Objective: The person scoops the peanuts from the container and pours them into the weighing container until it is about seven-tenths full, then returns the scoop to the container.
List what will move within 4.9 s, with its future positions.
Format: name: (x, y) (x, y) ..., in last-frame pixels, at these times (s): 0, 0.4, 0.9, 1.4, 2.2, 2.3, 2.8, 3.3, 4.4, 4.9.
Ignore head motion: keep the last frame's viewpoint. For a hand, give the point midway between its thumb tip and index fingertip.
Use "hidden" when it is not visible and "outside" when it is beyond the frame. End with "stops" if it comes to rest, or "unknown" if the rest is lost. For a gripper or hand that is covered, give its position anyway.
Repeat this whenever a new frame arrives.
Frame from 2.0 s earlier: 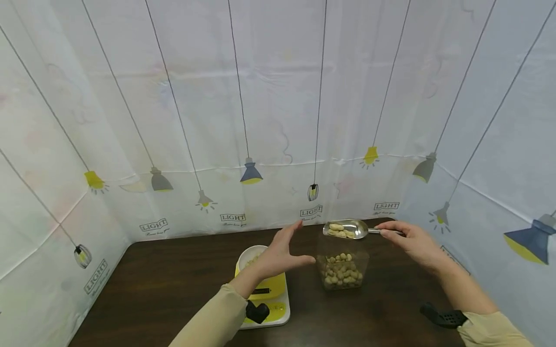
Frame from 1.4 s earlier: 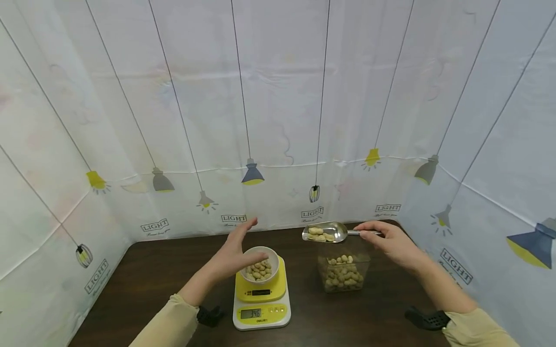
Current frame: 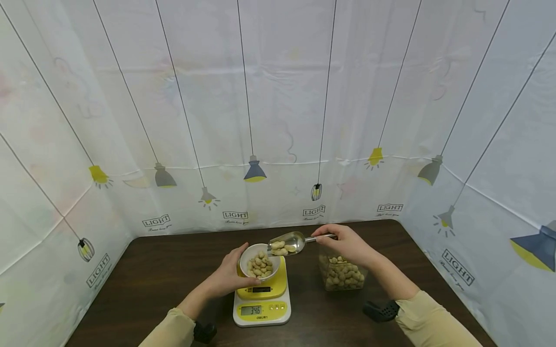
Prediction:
metal scoop: (295, 242) (290, 245) (290, 245) (297, 241) (349, 229) (352, 229) (355, 240) (355, 250) (352, 254) (349, 259)
left hand: (261, 259) (262, 259) (262, 259) (262, 259) (292, 247) (302, 248) (331, 251) (336, 248) stops
right hand: (320, 237) (314, 237) (315, 236) (323, 233) (375, 228) (378, 229) (378, 235) (372, 238) (364, 246) (361, 250)

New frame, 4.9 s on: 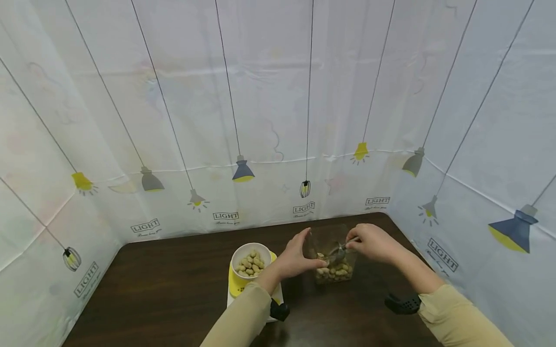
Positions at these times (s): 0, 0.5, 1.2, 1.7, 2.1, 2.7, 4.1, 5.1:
metal scoop: (338, 254) (336, 248) (338, 246) (342, 243) (343, 242) (348, 238) (341, 228) (297, 230)
scoopful of peanuts: hidden (322, 251) (324, 249) (324, 246) (323, 244) (326, 240) (321, 229) (278, 234)
right hand: (350, 243) (351, 239) (358, 238) (365, 238) (366, 237) (372, 235) (366, 226) (322, 226)

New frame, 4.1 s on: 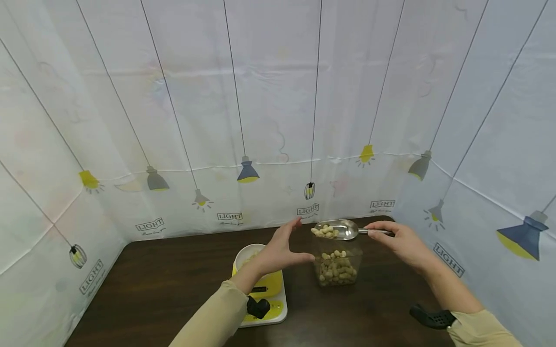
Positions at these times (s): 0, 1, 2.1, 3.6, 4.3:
metal scoop: (346, 230) (301, 232) (286, 241) (291, 237) (346, 223)
scoopful of peanuts: (326, 231) (282, 235) (269, 249) hidden hidden
left hand: (313, 234) (255, 245) unknown
right hand: (371, 229) (327, 228) (309, 236) (316, 230) (371, 220)

